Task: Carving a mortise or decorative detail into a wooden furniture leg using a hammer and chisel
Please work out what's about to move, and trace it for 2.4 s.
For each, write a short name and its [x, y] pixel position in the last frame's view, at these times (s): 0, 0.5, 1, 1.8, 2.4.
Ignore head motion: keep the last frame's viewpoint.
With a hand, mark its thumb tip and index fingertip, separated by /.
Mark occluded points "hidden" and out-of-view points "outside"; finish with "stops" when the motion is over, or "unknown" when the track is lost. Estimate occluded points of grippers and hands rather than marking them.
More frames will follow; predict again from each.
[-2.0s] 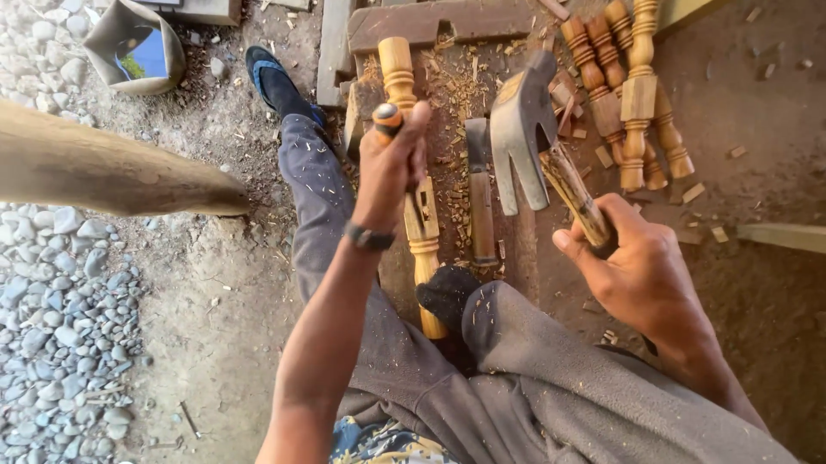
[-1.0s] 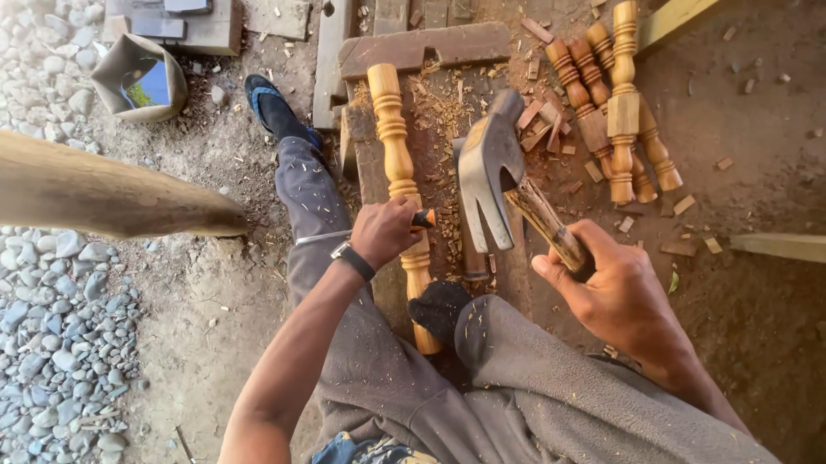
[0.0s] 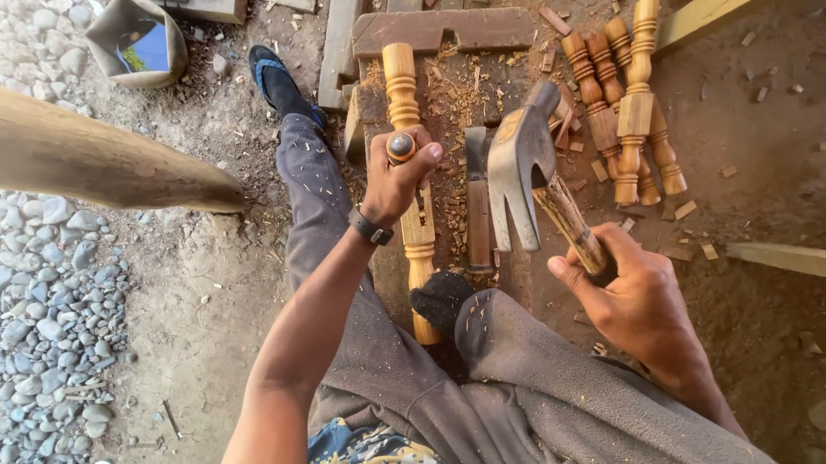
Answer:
claw hammer: [551, 200] [582, 173] [501, 195] [610, 228] [699, 288]
orange and black screwdriver-style chisel: [408, 171] [439, 192] [409, 124] [442, 247] [481, 275]
left hand: [438, 150]/[428, 168] [472, 200]/[455, 204] [423, 70]/[421, 80] [482, 257]/[480, 230] [539, 285]/[508, 292]
right hand: [558, 269]/[577, 270] [585, 229]/[589, 212] [539, 249]/[548, 245] [591, 277]/[605, 241] [636, 267]/[666, 296]

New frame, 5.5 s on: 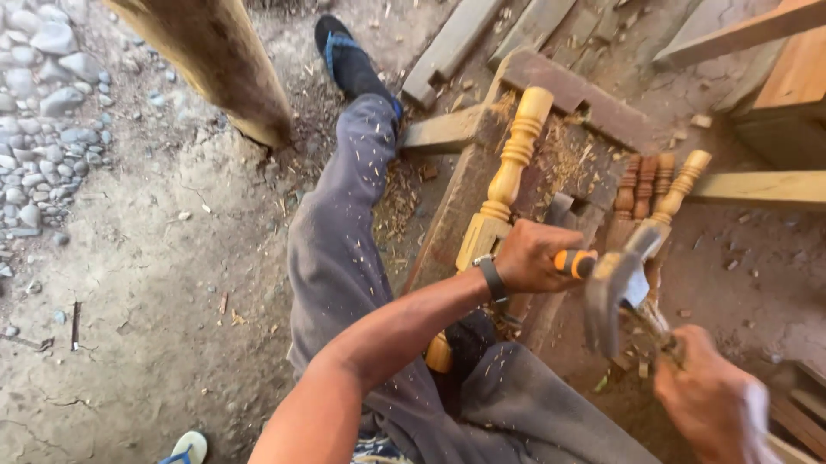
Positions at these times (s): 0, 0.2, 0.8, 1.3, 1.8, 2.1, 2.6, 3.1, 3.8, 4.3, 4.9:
claw hammer: [645, 316] [737, 347] [638, 317] [699, 347] [680, 350] [669, 343] [599, 348] [564, 298] [704, 328] [612, 269] [650, 285]
orange and black screwdriver-style chisel: [542, 258] [551, 244] [519, 314] [545, 331] [537, 307] [531, 301] [514, 268] [515, 243] [517, 227] [506, 227] [548, 235]
left hand: [592, 261]/[570, 265] [589, 258]/[569, 259] [531, 362]/[519, 342] [589, 358]/[563, 358] [574, 337]/[561, 332] [565, 330]/[551, 323] [545, 280]/[527, 277] [543, 247]/[534, 246] [550, 230]/[529, 235] [538, 234]/[518, 231] [594, 233]/[558, 240]
right hand: [672, 347]/[676, 345] [655, 345]/[670, 342] [618, 352]/[627, 349] [639, 365]/[654, 370] [635, 368]/[643, 377] [632, 366]/[642, 372] [634, 354]/[642, 342] [618, 306]/[624, 316] [666, 344]/[699, 349] [605, 321]/[620, 315] [640, 322]/[655, 333]

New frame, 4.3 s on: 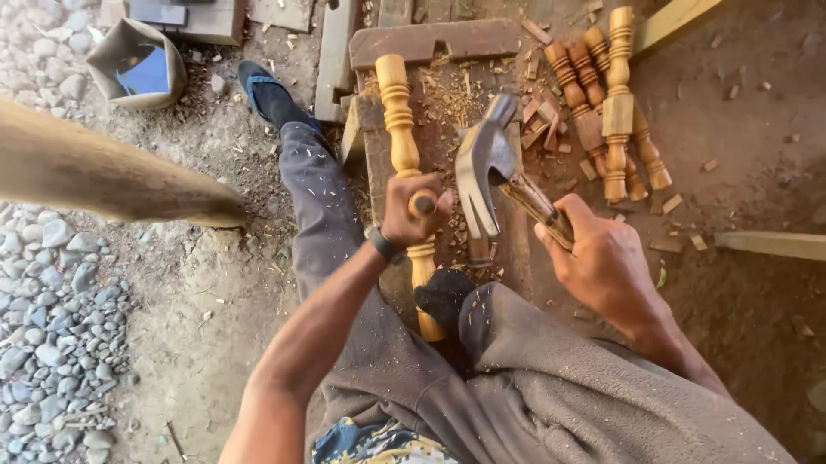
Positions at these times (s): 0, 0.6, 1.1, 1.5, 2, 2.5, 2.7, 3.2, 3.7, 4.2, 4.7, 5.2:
claw hammer: [520, 191] [544, 185] [562, 194] [559, 197] [501, 208] [491, 216] [508, 215] [531, 170] [477, 191] [513, 156] [475, 166] [504, 174]
orange and black screwdriver-style chisel: [421, 209] [395, 197] [399, 158] [409, 173] [417, 203] [418, 197] [434, 236] [423, 173] [407, 198] [398, 155] [405, 177] [388, 140]
left hand: [449, 199]/[436, 206] [426, 176]/[411, 197] [427, 145]/[407, 128] [439, 158]/[430, 169] [463, 203]/[447, 209] [457, 206]/[455, 194] [464, 225]/[465, 217] [454, 145]/[442, 161] [451, 193]/[449, 180] [419, 110]/[417, 137] [442, 158]/[441, 163] [398, 74]/[393, 95]
right hand: [544, 240]/[554, 227] [558, 223]/[575, 226] [565, 227]/[582, 232] [563, 229]/[578, 227] [557, 229]/[548, 223] [543, 255]/[543, 236] [545, 239]/[545, 235] [544, 217]/[558, 225] [534, 211]/[543, 208] [543, 208]/[560, 216] [526, 202]/[522, 193] [512, 228]/[521, 226]

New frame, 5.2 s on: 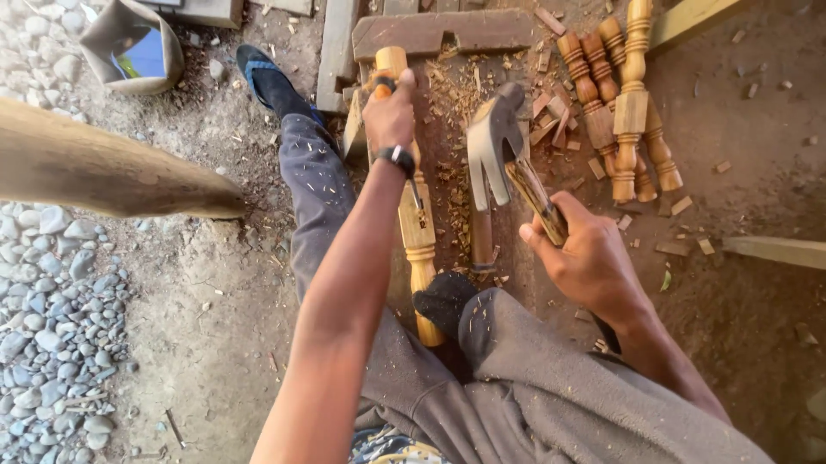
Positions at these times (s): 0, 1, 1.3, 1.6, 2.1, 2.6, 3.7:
claw hammer: [521, 178] [527, 190] [542, 188] [545, 189] [559, 185] [571, 188] [645, 213]
orange and black screwdriver-style chisel: [398, 135] [360, 231] [381, 243] [385, 218] [452, 165] [453, 155] [453, 155]
wide chisel with wooden handle: [481, 222] [481, 222] [481, 222] [481, 222] [481, 222] [481, 222] [389, 165]
turned wooden furniture leg with mortise: [413, 200] [406, 205] [412, 218] [424, 198] stops
left hand: [411, 66]/[404, 88] [417, 210]/[381, 165] [433, 220]/[395, 166] [447, 205]/[413, 152] [456, 206]/[462, 205] [434, 250]/[442, 237] [415, 181]/[400, 158]
right hand: [528, 235]/[537, 234] [535, 244]/[548, 240] [547, 246]/[559, 246] [540, 245]/[552, 244] [546, 240]/[559, 244] [556, 241]/[573, 246] [588, 239]/[610, 239]

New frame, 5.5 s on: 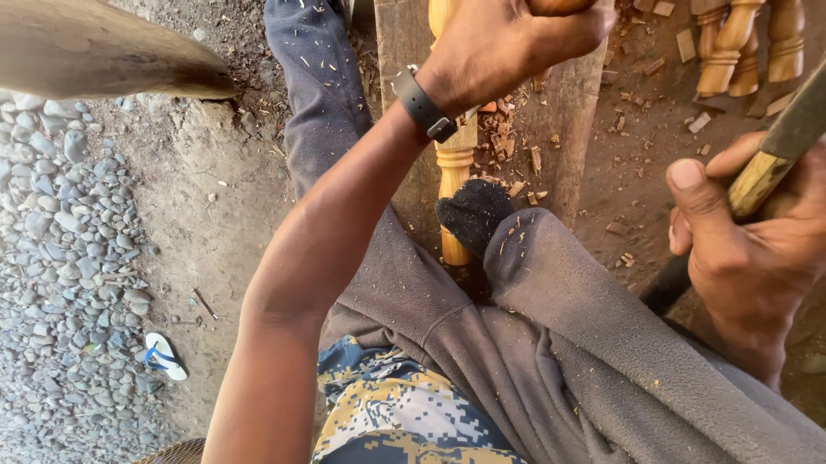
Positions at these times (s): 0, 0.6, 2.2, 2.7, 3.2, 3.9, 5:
claw hammer: [761, 174] [754, 175] hidden [664, 112] [625, 122] [603, 97] [654, 124]
wide chisel with wooden handle: [542, 15] [543, 15] [533, 72] [519, 64] [506, 55] [486, 41] [490, 184]
left hand: [610, 19]/[545, 43] [595, 30]/[576, 29] [569, 88]/[556, 95] [562, 84]/[545, 85] [544, 99]/[522, 93] [529, 90]/[525, 75] [530, 206]/[519, 190]

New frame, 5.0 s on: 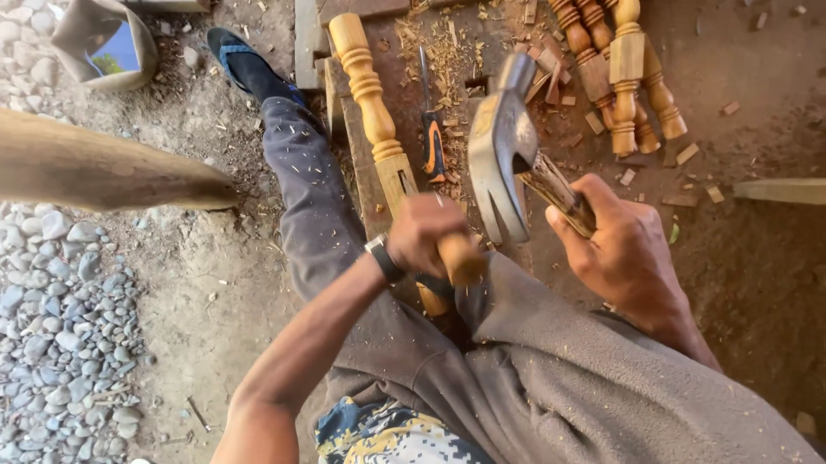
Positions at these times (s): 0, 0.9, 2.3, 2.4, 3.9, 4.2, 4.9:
claw hammer: [542, 180] [577, 169] [612, 222] [612, 223] [529, 208] [518, 210] [530, 196]
wide chisel with wooden handle: [445, 242] [391, 202] [444, 171] [445, 172] [427, 195] [428, 194] [451, 204]
turned wooden furniture leg with mortise: [391, 165] [412, 208] [390, 175] stops
left hand: [477, 254]/[465, 242] [428, 181]/[387, 126] [480, 189]/[464, 185] [482, 193]/[467, 186] [455, 215]/[452, 205] [456, 210]/[438, 201] [490, 214]/[493, 187]
right hand: [559, 216]/[574, 215] [591, 211]/[604, 202] [595, 241]/[614, 247] [595, 243]/[614, 248] [580, 220]/[580, 219] [570, 215]/[571, 214] [540, 234]/[550, 228]

